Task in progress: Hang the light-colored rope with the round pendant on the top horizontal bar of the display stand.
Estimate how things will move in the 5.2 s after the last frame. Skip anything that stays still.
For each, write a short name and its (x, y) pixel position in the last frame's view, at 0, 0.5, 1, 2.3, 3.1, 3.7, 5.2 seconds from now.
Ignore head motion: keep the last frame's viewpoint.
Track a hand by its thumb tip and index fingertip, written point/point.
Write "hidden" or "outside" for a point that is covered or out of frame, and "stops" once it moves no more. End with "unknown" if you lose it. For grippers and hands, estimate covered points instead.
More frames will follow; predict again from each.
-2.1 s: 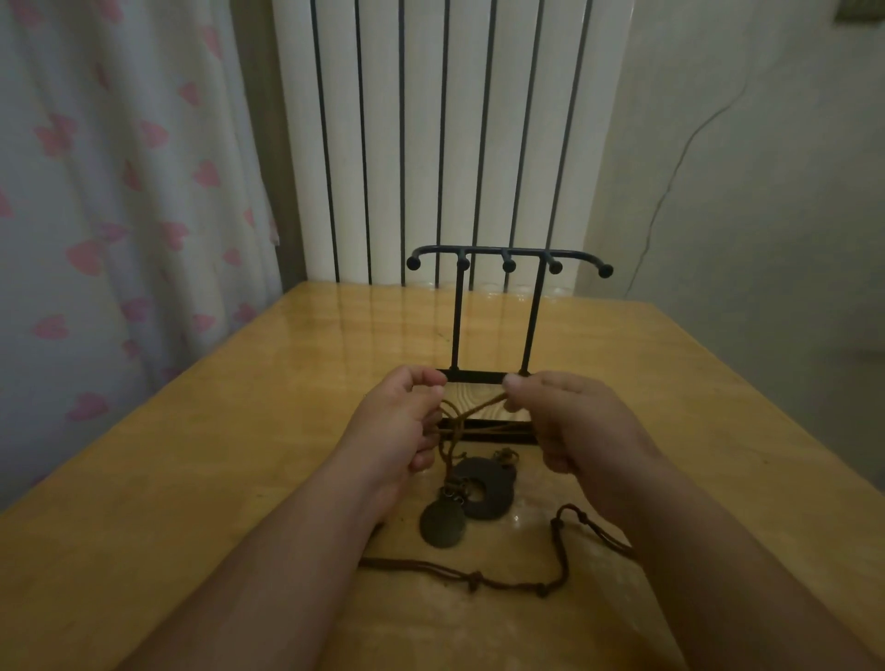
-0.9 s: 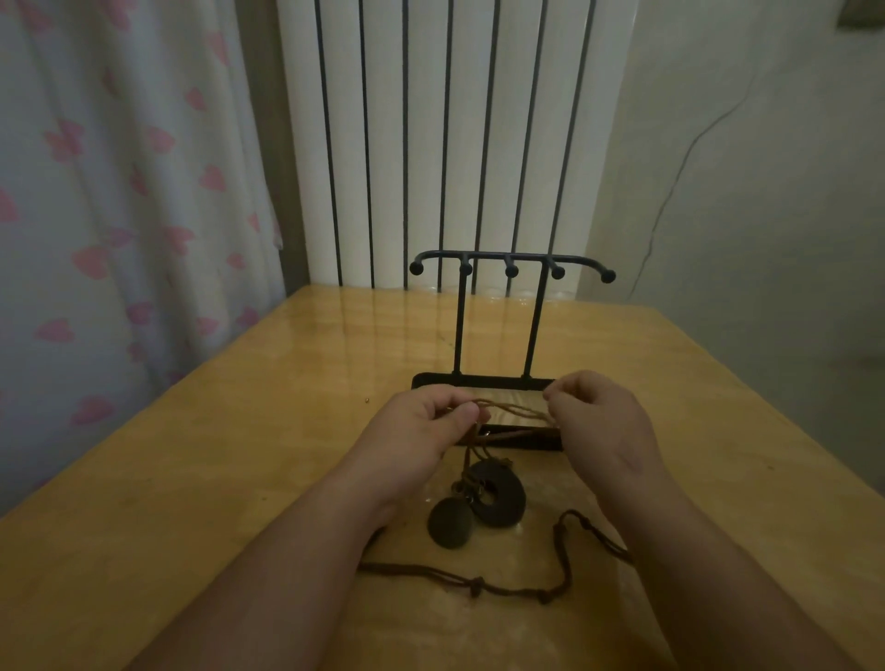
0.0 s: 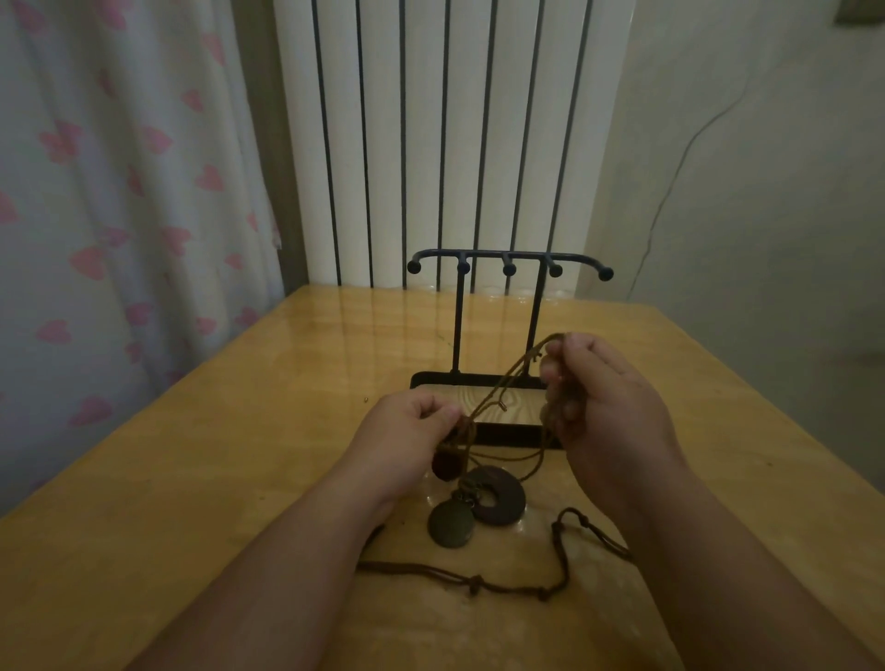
light brown cord necklace with round pendants: (487, 470) (488, 471) (484, 473) (518, 443) (565, 387) (534, 407) (510, 442)
left hand: (458, 398)/(476, 413) (454, 402)/(470, 416) (448, 400)/(472, 390) (371, 339)/(393, 330) (432, 426)/(448, 446) (412, 371)/(432, 369) (430, 377)/(425, 411)
right hand: (565, 340)/(536, 349) (581, 335)/(554, 336) (541, 375)/(529, 378) (541, 429)/(499, 377) (633, 366)/(622, 346) (562, 382)/(551, 381) (553, 352)/(524, 370)

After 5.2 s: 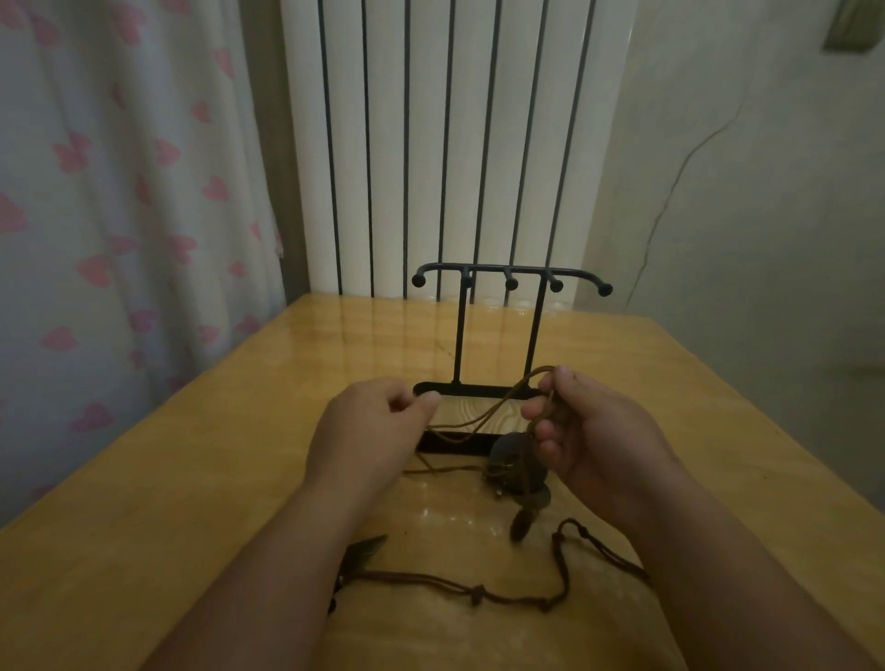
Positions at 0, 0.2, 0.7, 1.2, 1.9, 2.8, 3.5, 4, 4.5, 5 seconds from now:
light brown cord necklace with round pendants: (512, 454) (514, 461) (509, 460) (493, 456) (504, 461) (505, 453) (499, 455) (503, 470) stops
left hand: (434, 389)/(429, 422) (476, 478)/(521, 443) (474, 430)/(486, 419) (436, 398)/(446, 394) (480, 395)/(487, 369) (458, 371)/(476, 350) (465, 355)/(473, 366) (469, 476)/(470, 471) (428, 482)/(456, 484) (430, 502)/(444, 494)
right hand: (555, 365)/(526, 382) (554, 362)/(528, 375) (535, 378)/(512, 411) (485, 448)/(482, 449) (514, 393)/(500, 385) (497, 383)/(493, 374) (479, 394)/(469, 392) (494, 419)/(484, 430) (514, 427)/(503, 438) (499, 437)/(491, 452)

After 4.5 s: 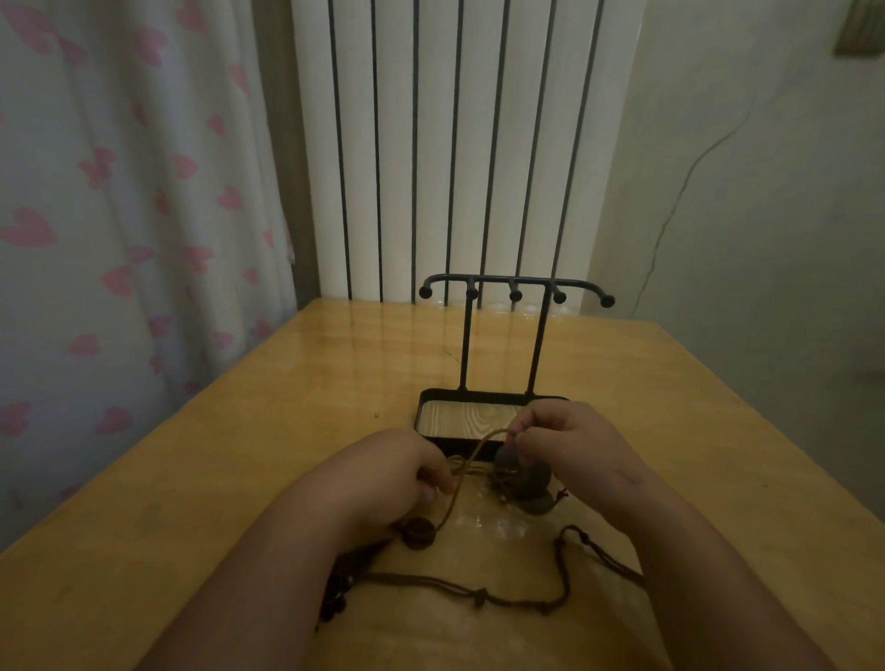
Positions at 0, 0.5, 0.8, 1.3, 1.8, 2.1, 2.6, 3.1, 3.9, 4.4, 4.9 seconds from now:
light brown cord necklace with round pendants: (506, 477) (504, 482) (503, 478) (468, 460) (490, 466) (483, 466) (477, 464) (494, 466) (558, 436) (622, 407) (598, 381)
left hand: (434, 487)/(460, 490) (435, 507)/(449, 499) (450, 397)/(451, 378) (408, 299)/(408, 287) (401, 239)/(401, 220) (387, 238)/(396, 221) (395, 233)/(406, 215) (389, 291)/(400, 247) (488, 295)/(482, 271) (486, 281)/(485, 277) (498, 279)/(487, 268)
right hand: (517, 435)/(506, 446) (503, 445)/(494, 459) (496, 418)/(478, 402) (479, 411)/(457, 416) (481, 364)/(460, 388) (467, 356)/(443, 366) (491, 333)/(470, 339) (507, 345)/(488, 352) (605, 316)/(603, 334) (644, 265)/(628, 270) (622, 213)/(571, 247)

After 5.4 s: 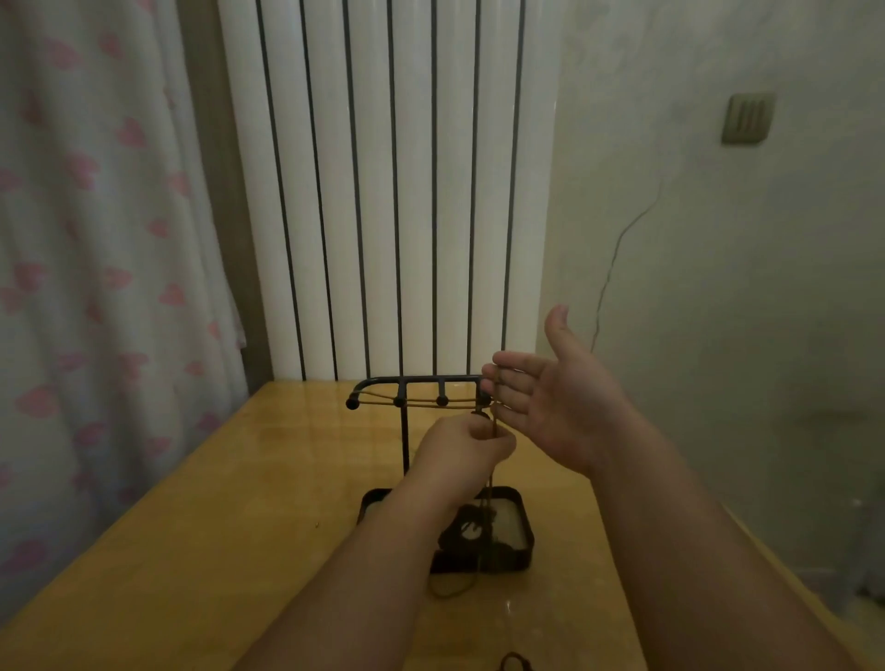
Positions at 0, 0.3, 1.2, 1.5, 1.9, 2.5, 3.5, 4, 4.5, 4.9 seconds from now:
light brown cord necklace with round pendants: (488, 491) (437, 472) (415, 393) (399, 408) (396, 405) (405, 401) (421, 418) (408, 424) (406, 416) (399, 411)
black metal display stand with wooden tray: (445, 479) (445, 479) (445, 479) (445, 479) (445, 479) (443, 481) (439, 506) (435, 497) (428, 485) (427, 484)
left hand: (512, 432)/(511, 423) (467, 371)/(473, 377) (349, 364)/(360, 358) (341, 394)/(360, 386) (345, 417)/(358, 388) (351, 388)/(356, 362) (346, 393)/(348, 370) (340, 398)/(342, 375) (337, 398)/(336, 372) (337, 408)/(319, 370)
right hand: (552, 307)/(491, 361) (531, 330)/(499, 358) (505, 391)/(499, 366) (501, 391)/(499, 365) (492, 388)/(482, 383) (517, 400)/(503, 376) (475, 461)/(464, 447) (423, 594)/(411, 559) (430, 562)/(415, 537) (426, 562)/(417, 533)

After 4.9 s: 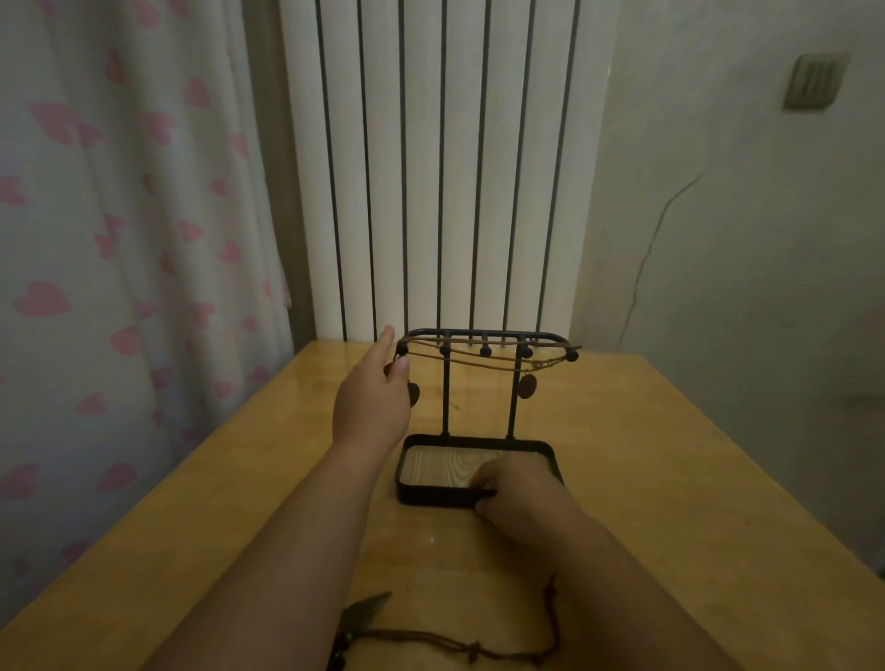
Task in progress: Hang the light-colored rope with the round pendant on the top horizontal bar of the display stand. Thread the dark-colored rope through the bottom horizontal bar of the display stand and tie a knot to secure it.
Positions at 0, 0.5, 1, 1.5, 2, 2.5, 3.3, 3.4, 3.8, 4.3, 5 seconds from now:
dark knotted cord with leaf pendant: (473, 650) (473, 650) (472, 647) (460, 522) (478, 532) (470, 540) (438, 455) (437, 472) (441, 485) (470, 539) (469, 479)
left hand: (402, 353)/(384, 318) (398, 422)/(395, 413) (471, 630)/(465, 613) (446, 531)/(453, 539) (444, 528)/(442, 540) (467, 488)/(476, 498) (381, 429)/(399, 448) (381, 428)/(394, 449) (408, 464)/(408, 478) (487, 489)/(496, 501) (460, 478)/(478, 483)
right hand: (478, 497)/(467, 472) (460, 490)/(450, 478) (486, 523)/(471, 518) (487, 497)/(471, 520) (514, 482)/(502, 482) (486, 465)/(496, 457) (512, 473)/(495, 481) (515, 512)/(492, 497) (520, 471)/(501, 463) (496, 474)/(492, 464) (513, 460)/(506, 439)

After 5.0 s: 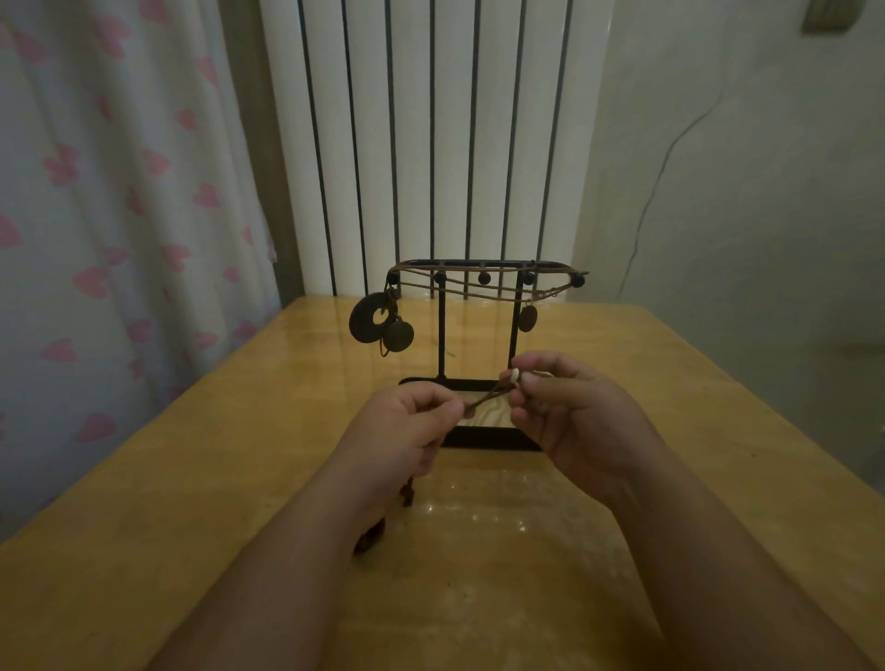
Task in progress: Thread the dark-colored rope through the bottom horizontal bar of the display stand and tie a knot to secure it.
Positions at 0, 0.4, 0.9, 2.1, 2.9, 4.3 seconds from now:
dark knotted cord with leaf pendant: (467, 410) (449, 480) (446, 465) (455, 461) (463, 461) (466, 468)
left hand: (459, 407)/(478, 411) (467, 435)/(486, 416) (461, 418)/(460, 393) (454, 402)/(463, 400) (467, 414)/(471, 415) (463, 417)/(465, 428)
right hand: (516, 386)/(508, 363) (509, 377)/(506, 362) (481, 394)/(470, 386) (476, 395)/(470, 403) (468, 403)/(465, 417) (461, 412)/(460, 421)

